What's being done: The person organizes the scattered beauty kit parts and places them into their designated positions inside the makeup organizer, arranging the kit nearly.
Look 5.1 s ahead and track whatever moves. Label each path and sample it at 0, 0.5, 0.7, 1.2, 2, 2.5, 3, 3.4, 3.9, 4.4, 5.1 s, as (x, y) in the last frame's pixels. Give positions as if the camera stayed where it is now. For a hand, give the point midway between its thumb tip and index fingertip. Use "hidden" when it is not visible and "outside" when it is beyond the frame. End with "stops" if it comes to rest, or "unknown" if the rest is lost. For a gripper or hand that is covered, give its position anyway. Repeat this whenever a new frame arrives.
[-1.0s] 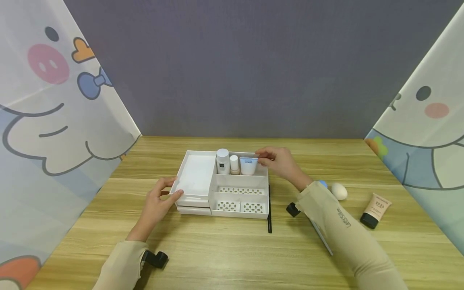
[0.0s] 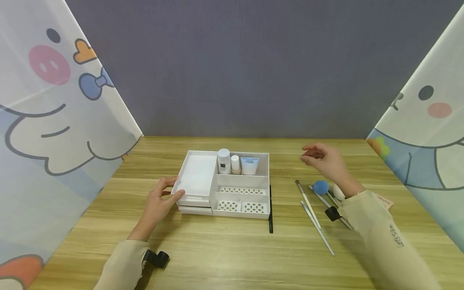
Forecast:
beige BB cream tube with black cap: (385, 203) (385, 203) (385, 203) (385, 203) (376, 212) (375, 211) (374, 210) (371, 207) (365, 199) (357, 188) (342, 182)
right hand: (305, 155) (334, 160) (347, 163) (368, 172) (391, 196) unknown

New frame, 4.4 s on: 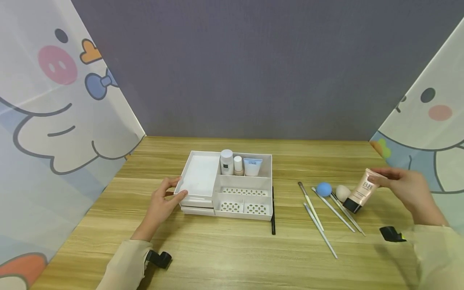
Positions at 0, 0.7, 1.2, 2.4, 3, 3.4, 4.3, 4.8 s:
beige BB cream tube with black cap: (362, 191) (347, 184) (333, 179) (301, 171) (287, 168) (278, 164) (268, 163) (266, 165)
right hand: (372, 176) (358, 167) (344, 162) (309, 155) (296, 155) (286, 155) (271, 154) (267, 157)

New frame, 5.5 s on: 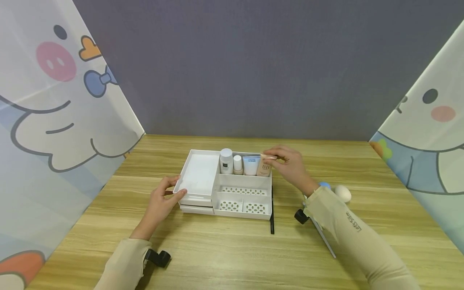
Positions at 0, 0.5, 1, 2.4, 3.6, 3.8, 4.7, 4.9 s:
right hand: (264, 159) (263, 162) (262, 165) (280, 164) (304, 182) (297, 189) (274, 221) (273, 222)

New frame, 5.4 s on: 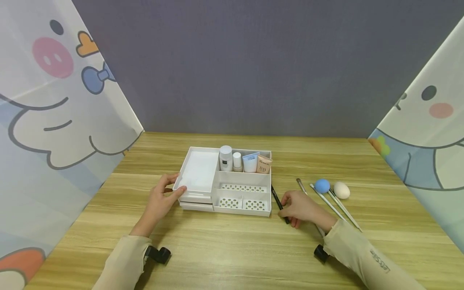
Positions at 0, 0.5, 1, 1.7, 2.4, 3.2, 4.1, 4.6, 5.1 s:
black makeup pencil: (279, 204) (283, 200) (286, 192) (290, 175) (274, 174) (251, 183) (244, 185) (243, 186) (241, 188)
right hand: (282, 215) (288, 213) (291, 206) (297, 188) (284, 187) (266, 193) (253, 191) stops

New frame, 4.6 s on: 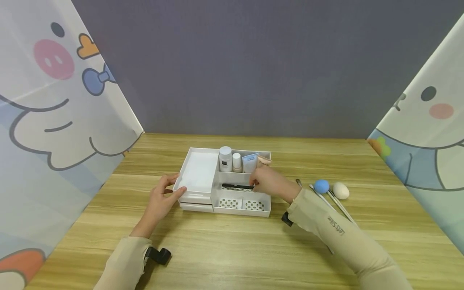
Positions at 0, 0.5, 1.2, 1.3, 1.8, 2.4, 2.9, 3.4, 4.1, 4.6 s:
right hand: (252, 192) (254, 190) (256, 186) (257, 186) (269, 183) (292, 177) (309, 177) (322, 178) (323, 185) (320, 188)

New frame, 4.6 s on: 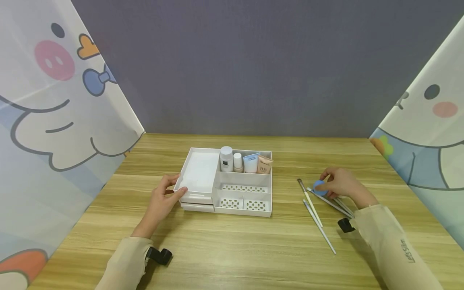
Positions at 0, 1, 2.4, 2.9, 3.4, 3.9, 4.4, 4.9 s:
blue makeup sponge: (320, 188) (308, 185) (295, 181) (280, 186) (264, 192) (249, 195) (238, 199) (234, 199)
right hand: (321, 188) (312, 186) (298, 186) (282, 191) (266, 198) (250, 203) (240, 205) (235, 204)

